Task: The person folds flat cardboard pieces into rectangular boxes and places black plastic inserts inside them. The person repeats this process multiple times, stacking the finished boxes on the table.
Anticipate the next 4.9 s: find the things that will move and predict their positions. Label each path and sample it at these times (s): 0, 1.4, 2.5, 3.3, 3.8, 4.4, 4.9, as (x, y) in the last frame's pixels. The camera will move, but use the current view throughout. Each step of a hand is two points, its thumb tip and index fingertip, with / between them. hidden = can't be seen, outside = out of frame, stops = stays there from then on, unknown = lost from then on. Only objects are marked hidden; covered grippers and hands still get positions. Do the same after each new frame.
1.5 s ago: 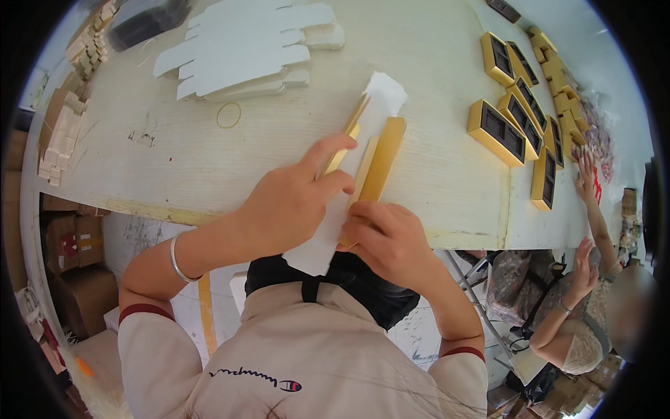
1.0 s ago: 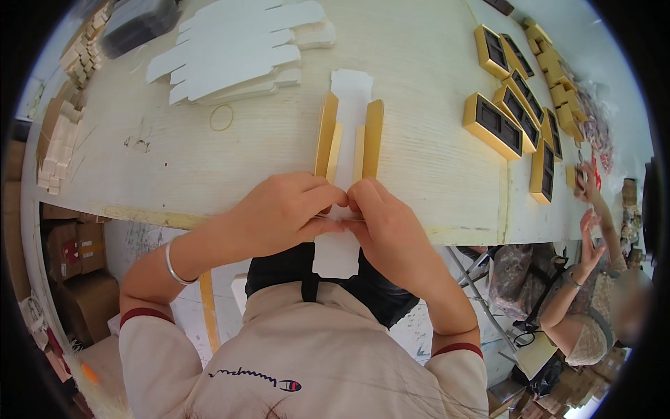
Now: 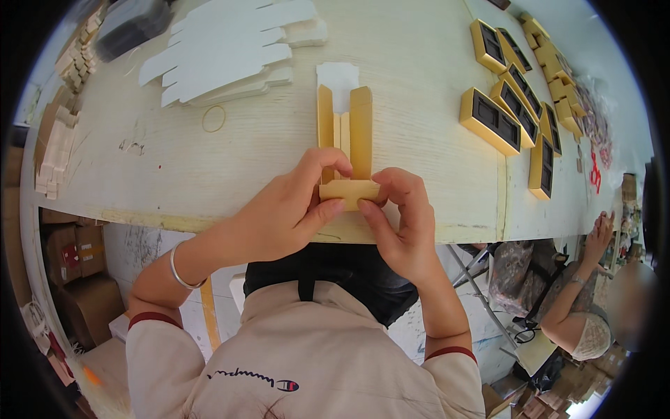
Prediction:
gold cardboard box: (344, 152) (337, 167) (342, 181) (347, 170) (350, 168) stops
left hand: (337, 204)/(342, 176) (317, 215)/(336, 184) (340, 238)/(343, 231) (338, 222)/(344, 193) (338, 227)/(344, 209) (325, 227)/(335, 217) (315, 226)/(326, 208)
right hand: (363, 204)/(367, 183) (351, 224)/(349, 198) (363, 246)/(358, 219) (361, 215)/(367, 204) (356, 224)/(358, 202) (367, 230)/(360, 223) (366, 232)/(353, 206)

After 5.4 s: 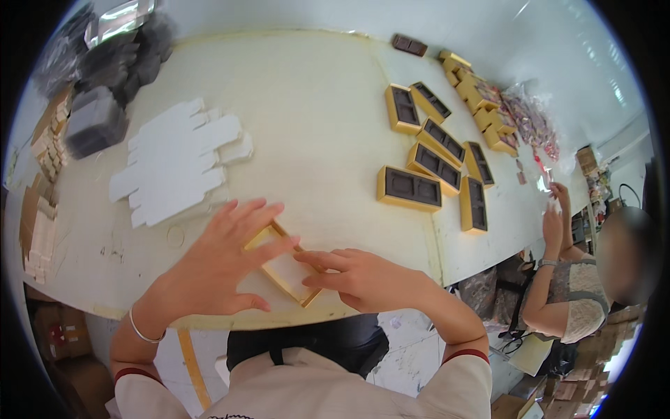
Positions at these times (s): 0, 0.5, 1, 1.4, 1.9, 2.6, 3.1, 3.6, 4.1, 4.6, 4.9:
gold cardboard box: (285, 264) (284, 258) (287, 279) (283, 263) (283, 251) (294, 272) (282, 263) (289, 259) (295, 260) (387, 162) (394, 148)
black plastic insert: (409, 45) (409, 45) (409, 45) (397, 61) (328, 226) (296, 266) (282, 256) (289, 254) (295, 255) (391, 158) (397, 143)
left hand: (270, 293)/(283, 251) (278, 293)/(272, 251) (274, 302)/(266, 278) (272, 293)/(267, 257) (283, 283)/(268, 226) (293, 287)/(284, 226) (285, 279)/(274, 228) (276, 279)/(283, 225) (274, 282)/(288, 230) (279, 317)/(270, 268) (288, 319)/(276, 273)
right hand: (339, 282)/(312, 279) (407, 70)/(401, 50) (378, 50)/(373, 48) (400, 67)/(404, 56) (313, 188)/(317, 196) (331, 276)/(320, 231) (317, 277)/(305, 243) (325, 261)/(315, 252) (316, 279)/(307, 255) (391, 181)/(401, 160) (366, 186)/(368, 156)

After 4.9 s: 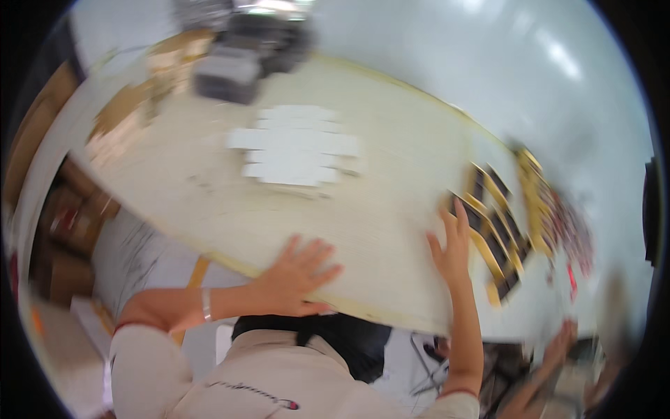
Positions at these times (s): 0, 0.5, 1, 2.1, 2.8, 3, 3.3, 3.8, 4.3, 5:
clear plastic bag: (201, 10) (201, 10) (201, 10) (221, 18) (157, 80) (163, 150) (276, 222) (329, 281) (306, 269) (278, 265)
large stack of black inserts: outside outside outside outside (170, 19) (166, 69) (290, 166) (341, 257) (323, 242) (261, 221)
left hand: (327, 309)/(338, 267) (329, 323)/(344, 299) (284, 246)/(288, 224) outside/(181, 1) (100, 67)/(97, 58) (93, 155)/(91, 129) (217, 172)/(188, 174) (226, 237)/(223, 229) (197, 211)/(203, 189) (202, 190)/(207, 200)
right hand: (430, 235)/(441, 212) (385, 279)/(391, 252) (375, 271)/(380, 248) (233, 4)/outside (182, 30)/(198, 44) (175, 86)/(238, 68) (303, 151)/(314, 153) (274, 275)/(280, 251) (272, 244)/(277, 239) (399, 244)/(391, 264)

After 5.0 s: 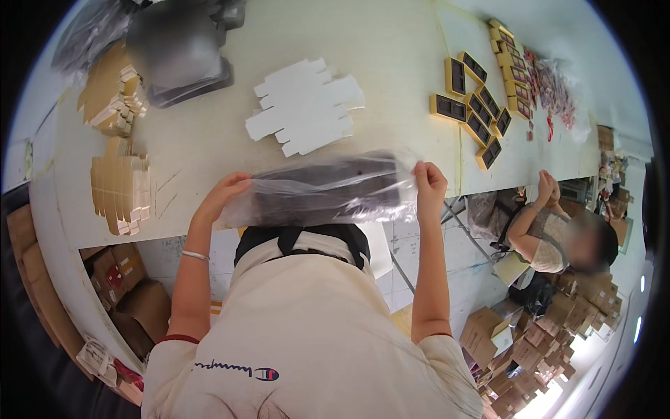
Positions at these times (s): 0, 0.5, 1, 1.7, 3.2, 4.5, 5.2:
clear plastic bag: (331, 192) (308, 196) (414, 163) outside (84, 207) hidden hidden
large stack of black inserts: (327, 190) (303, 191) (278, 190) (277, 195) (292, 191) (302, 205) (273, 199)
left hand: (249, 181)/(251, 179) (250, 172)/(245, 159) (339, 143)/(340, 134) (224, 204)/(216, 197) (73, 208)/(70, 206) (312, 204)/(307, 178) (303, 188)/(298, 168)
right hand: (414, 163)/(412, 175) (377, 231)/(391, 229) (565, 99)/(549, 108) unknown

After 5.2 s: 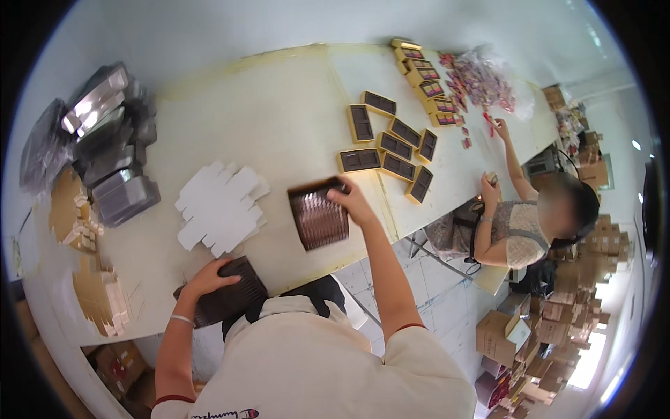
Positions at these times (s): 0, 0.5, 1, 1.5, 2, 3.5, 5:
large stack of black inserts: (222, 292) (240, 283) (268, 276) (275, 279) (308, 180) (304, 169) (304, 169)
short stack of black inserts: (318, 214) (268, 113) (263, 114) stops
left hand: (240, 281)/(234, 262) (254, 279)/(242, 259) (211, 295)/(209, 298) (273, 295)/(257, 284) (302, 201)/(310, 191) outside (215, 317)/(213, 315)
right hand: (324, 193)/(327, 177) (275, 129)/(300, 104) (282, 267)/(289, 233) (294, 261)/(297, 245) (306, 200)/(315, 183) (400, 356)/(379, 354) (246, 219)/(234, 211)

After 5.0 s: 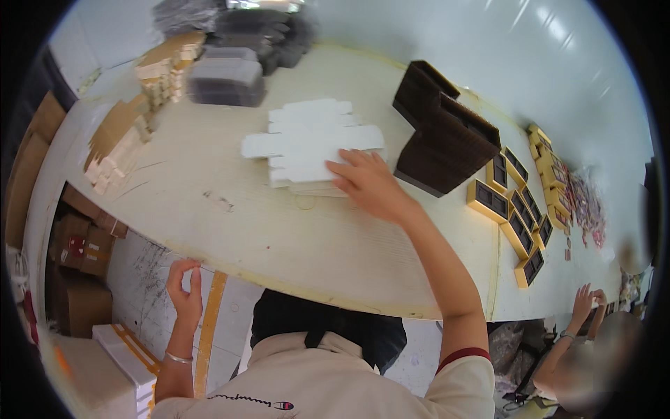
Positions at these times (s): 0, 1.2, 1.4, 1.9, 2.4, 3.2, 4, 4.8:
gold and white cardboard box blank: (311, 140) (365, 269) (365, 267) (356, 279) (362, 276) (355, 277) (369, 272) (372, 266)
left hand: (201, 273)/(202, 269) (344, 314)/(351, 293) (344, 301)/(348, 287) (341, 270)/(344, 261) (349, 258)/(361, 259) (339, 300)/(343, 286) (334, 317)/(347, 298) (363, 306)/(366, 288)
right hand: (338, 183)/(330, 166) (364, 316)/(370, 299) (371, 302)/(376, 297) (356, 317)/(364, 272) (371, 296)/(371, 282) (371, 301)/(366, 294) (364, 304)/(374, 301) (373, 308)/(371, 293)

